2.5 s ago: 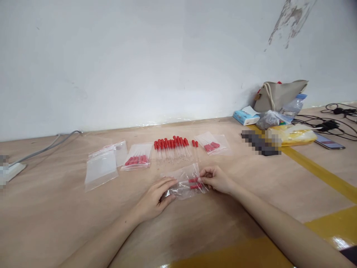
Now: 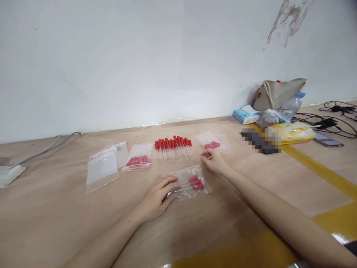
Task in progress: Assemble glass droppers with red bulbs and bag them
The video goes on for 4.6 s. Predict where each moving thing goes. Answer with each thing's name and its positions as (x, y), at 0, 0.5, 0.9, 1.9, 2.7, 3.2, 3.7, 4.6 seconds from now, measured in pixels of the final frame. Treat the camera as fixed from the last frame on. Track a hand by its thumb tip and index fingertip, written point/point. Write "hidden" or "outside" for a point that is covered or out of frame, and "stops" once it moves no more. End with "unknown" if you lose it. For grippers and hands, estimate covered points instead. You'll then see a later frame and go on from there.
glass dropper with red bulb: (191, 148) (192, 146) (215, 157) (195, 173) hidden hidden hidden hidden
glass dropper with red bulb: hidden hidden hidden (188, 147) (189, 148) (197, 146) (210, 161) (192, 177)
right hand: (203, 157)/(201, 156) (192, 145)/(194, 142) (214, 157)/(220, 144) (198, 174)/(196, 172) (190, 148)/(190, 146) (196, 145)/(198, 142) (206, 162)/(215, 151) (204, 177)/(198, 174)

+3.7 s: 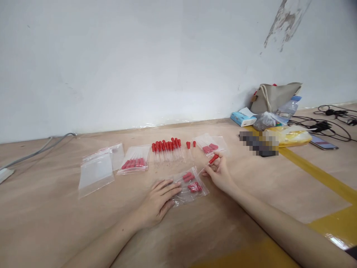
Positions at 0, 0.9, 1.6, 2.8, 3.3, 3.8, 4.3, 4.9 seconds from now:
clear zip bag: (187, 186) (187, 186) (184, 186) (187, 186) (195, 188) (212, 144) (209, 143) (209, 143)
clear zip bag: hidden hidden hidden hidden (223, 141) (223, 141) (221, 139) (192, 147)
glass dropper with red bulb: (209, 165) (191, 181) hidden hidden hidden hidden hidden hidden
right hand: (205, 166)/(213, 154) (202, 181)/(196, 178) (201, 192)/(203, 194) (198, 183)/(201, 185) (206, 178)/(210, 181) (217, 146)/(216, 148) (221, 141)/(224, 143) (204, 151)/(207, 152)

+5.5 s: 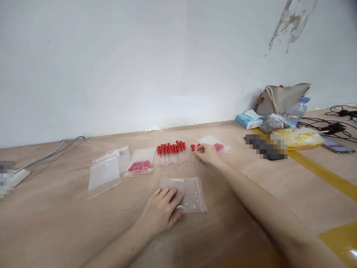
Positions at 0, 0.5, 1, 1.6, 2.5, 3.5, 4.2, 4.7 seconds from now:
clear zip bag: (183, 194) (183, 192) (185, 192) (186, 190) (193, 187) stops
glass dropper with red bulb: (199, 151) (204, 153) (213, 164) (200, 182) (196, 192) stops
left hand: (183, 210)/(185, 195) (179, 205)/(185, 190) (180, 206)/(186, 190) (180, 205)/(185, 185) (176, 202)/(182, 190) (176, 204)/(185, 192) (176, 205)/(185, 193) (176, 203)/(186, 196)
right hand: (196, 152)/(197, 152) (204, 150)/(205, 140) (212, 162)/(218, 155) (206, 182)/(208, 178) (209, 189)/(204, 191) (203, 171)/(205, 172) (204, 172)/(206, 173) (203, 161)/(202, 159)

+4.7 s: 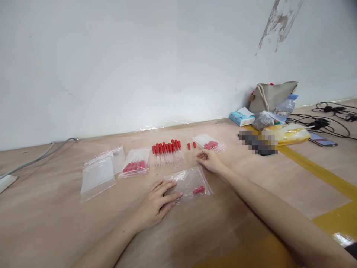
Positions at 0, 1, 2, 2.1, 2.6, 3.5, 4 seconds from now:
glass dropper with red bulb: (195, 150) (215, 163) (194, 185) (194, 185) hidden hidden hidden
glass dropper with red bulb: (190, 152) (190, 152) (190, 152) (190, 152) (189, 149) (208, 164) (195, 177)
left hand: (172, 202)/(182, 194) (172, 201)/(182, 193) (172, 202)/(182, 191) (172, 201)/(183, 193) (172, 202)/(183, 194) (173, 202)/(179, 187) (172, 201)/(180, 186)
right hand: (198, 159)/(198, 158) (214, 160)/(221, 152) (208, 174)/(202, 173) (208, 165)/(205, 165) (188, 150)/(191, 143) (209, 163)/(213, 157) (200, 178)/(196, 174)

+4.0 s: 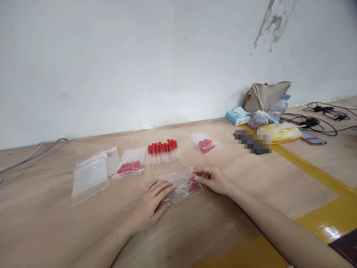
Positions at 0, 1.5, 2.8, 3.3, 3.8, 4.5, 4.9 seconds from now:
glass dropper with red bulb: (192, 177) (188, 184) hidden hidden hidden hidden hidden
glass dropper with red bulb: (177, 150) (177, 150) (184, 150) (196, 149) (204, 166) (185, 181) (182, 183)
right hand: (196, 178)/(193, 174) (196, 182)/(195, 167) (182, 147)/(184, 148) (195, 151)/(196, 139) (205, 163)/(208, 159) (194, 180)/(191, 178) (193, 180)/(195, 183)

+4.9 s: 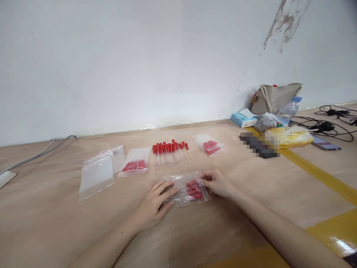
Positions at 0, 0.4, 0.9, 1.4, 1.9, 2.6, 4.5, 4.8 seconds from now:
clear zip bag: (186, 188) (186, 188) (186, 189) (186, 187) (186, 187) (186, 187) (200, 146) (200, 146)
clear zip bag: (97, 178) (97, 178) (97, 178) (97, 178) (97, 178) (97, 178) (98, 169) (99, 163)
glass dropper with red bulb: (189, 152) (189, 152) (206, 153) (210, 166) (199, 177) (187, 182) hidden hidden
left hand: (172, 201)/(180, 190) (172, 202)/(178, 192) (173, 203)/(179, 191) (172, 202)/(179, 191) (172, 201)/(177, 184) (172, 201)/(178, 185) (110, 170)/(99, 173) (100, 163)/(100, 165)
right hand: (197, 182)/(199, 185) (193, 153)/(194, 151) (206, 151)/(210, 141) (209, 163)/(215, 159) (201, 177)/(203, 174) (199, 172)/(197, 171) (198, 159)/(199, 160) (197, 160)/(198, 161)

